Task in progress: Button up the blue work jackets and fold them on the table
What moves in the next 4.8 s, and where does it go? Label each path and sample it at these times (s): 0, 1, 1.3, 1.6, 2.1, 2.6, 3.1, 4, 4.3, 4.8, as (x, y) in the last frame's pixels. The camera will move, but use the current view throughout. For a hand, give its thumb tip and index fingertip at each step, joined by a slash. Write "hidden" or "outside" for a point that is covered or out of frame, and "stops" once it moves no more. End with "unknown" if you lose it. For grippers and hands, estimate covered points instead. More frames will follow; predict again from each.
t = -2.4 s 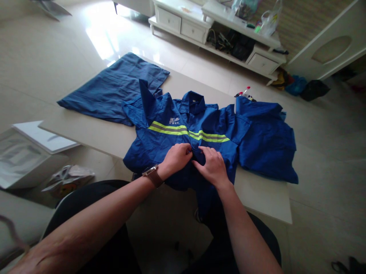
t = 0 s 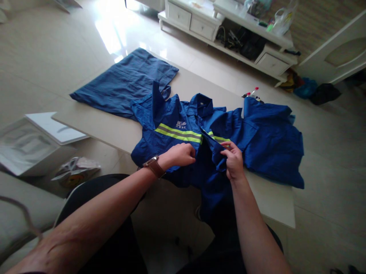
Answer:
blue work jacket with yellow reflective stripes: (201, 146) (202, 155) (202, 156) (203, 158) (203, 159) (202, 162) (203, 162) (203, 165) (204, 166) (199, 164)
left hand: (191, 159)/(193, 162) (197, 149)/(200, 148) (198, 147)/(201, 146) (200, 150)/(204, 154) (197, 159)/(194, 161) (204, 151)/(194, 146) (198, 146)/(201, 145) (202, 151)/(207, 151) (200, 154)/(207, 153) (189, 143)/(190, 141)
right hand: (221, 151)/(221, 145) (207, 153)/(213, 147) (210, 150)/(207, 152) (210, 148)/(209, 149) (219, 155)/(216, 153) (209, 155)/(218, 156) (217, 149)/(217, 150) (212, 146)/(211, 148) (215, 147)/(214, 149) (230, 150)/(227, 155)

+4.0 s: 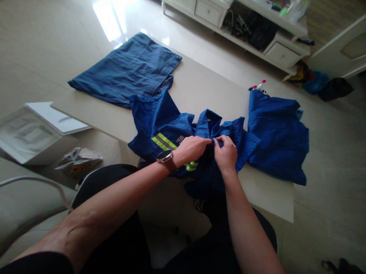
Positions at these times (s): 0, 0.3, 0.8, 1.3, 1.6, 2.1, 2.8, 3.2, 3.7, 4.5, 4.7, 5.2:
blue work jacket with yellow reflective stripes: (205, 158) (206, 160) (201, 158) (198, 161) (193, 164) (186, 167) (188, 224) hidden (228, 168) (209, 150) (212, 154) (213, 154)
left hand: (204, 145)/(210, 145) (203, 148)/(210, 147) (191, 136)/(192, 134) (180, 142)/(182, 126) (180, 138)/(173, 136) (168, 143)/(170, 135) (96, 134)/(112, 127) unknown
right hand: (215, 139)/(214, 142) (218, 140)/(217, 143) (234, 144)/(230, 150) (229, 168)/(228, 165) (227, 160)/(225, 150) (221, 159)/(222, 144) (325, 262)/(319, 263) unknown

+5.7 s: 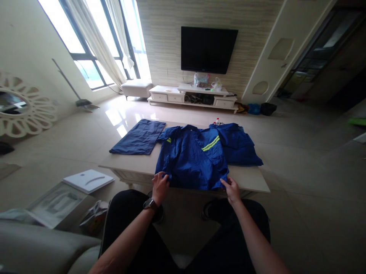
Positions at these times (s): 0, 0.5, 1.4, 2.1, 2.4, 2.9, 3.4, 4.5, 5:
left hand: (167, 181)/(170, 177) (185, 185)/(189, 184) (183, 184)/(184, 185) (188, 185)/(185, 187) (187, 183)/(185, 185) (188, 184)/(187, 186) (187, 185)/(186, 186) (179, 192)/(177, 194) (182, 172)/(183, 170)
right hand: (221, 178)/(224, 179) (196, 176)/(198, 173) (188, 183)/(186, 183) (187, 183)/(188, 183) (187, 184)/(186, 181) (190, 181)/(189, 182) (191, 183)/(190, 182) (190, 187)/(190, 187) (194, 169)/(189, 168)

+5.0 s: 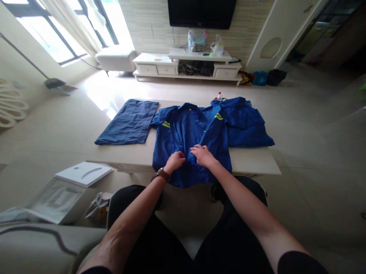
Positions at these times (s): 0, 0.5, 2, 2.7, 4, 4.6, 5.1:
left hand: (184, 160)/(185, 159) (197, 148)/(198, 152) (206, 165)/(199, 173) unknown
right hand: (198, 157)/(191, 155) (200, 142)/(197, 144) (200, 134)/(198, 133) (195, 156)/(196, 153) (196, 154)/(194, 155) (193, 151)/(191, 153) (193, 149)/(193, 148)

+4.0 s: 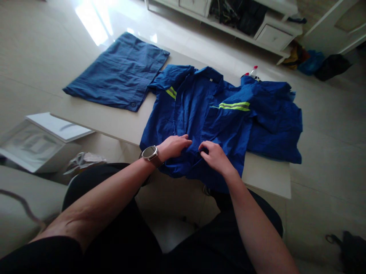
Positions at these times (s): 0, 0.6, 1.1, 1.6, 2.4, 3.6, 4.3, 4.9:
left hand: (180, 150)/(186, 150) (187, 148)/(189, 152) (191, 146)/(197, 146) (193, 145)/(196, 149) (196, 142)/(196, 142) (195, 142)/(194, 145) (198, 146)/(197, 147) (195, 145)/(192, 148)
right hand: (202, 151)/(198, 152) (199, 148)/(196, 149) (200, 145)/(201, 144) (199, 142)/(200, 145) (198, 145)/(196, 144) (199, 145)/(195, 144) (201, 144)/(200, 145) (199, 143)/(197, 146)

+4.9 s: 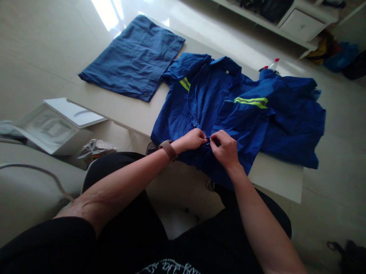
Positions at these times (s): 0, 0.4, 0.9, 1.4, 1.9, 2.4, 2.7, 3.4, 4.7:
left hand: (207, 141)/(204, 144) (208, 141)/(204, 144) (207, 148)/(203, 151) (208, 145)/(204, 149) (212, 134)/(210, 139) (210, 144)/(215, 146) (207, 146)/(215, 145) (199, 134)/(203, 129) (208, 127)/(211, 126)
right hand: (213, 139)/(210, 142) (213, 138)/(211, 141) (215, 147)/(210, 143) (219, 147)/(217, 143) (219, 140)/(216, 141) (212, 135)/(215, 138) (211, 140)/(211, 133) (221, 136)/(216, 134) (216, 133)/(214, 129)

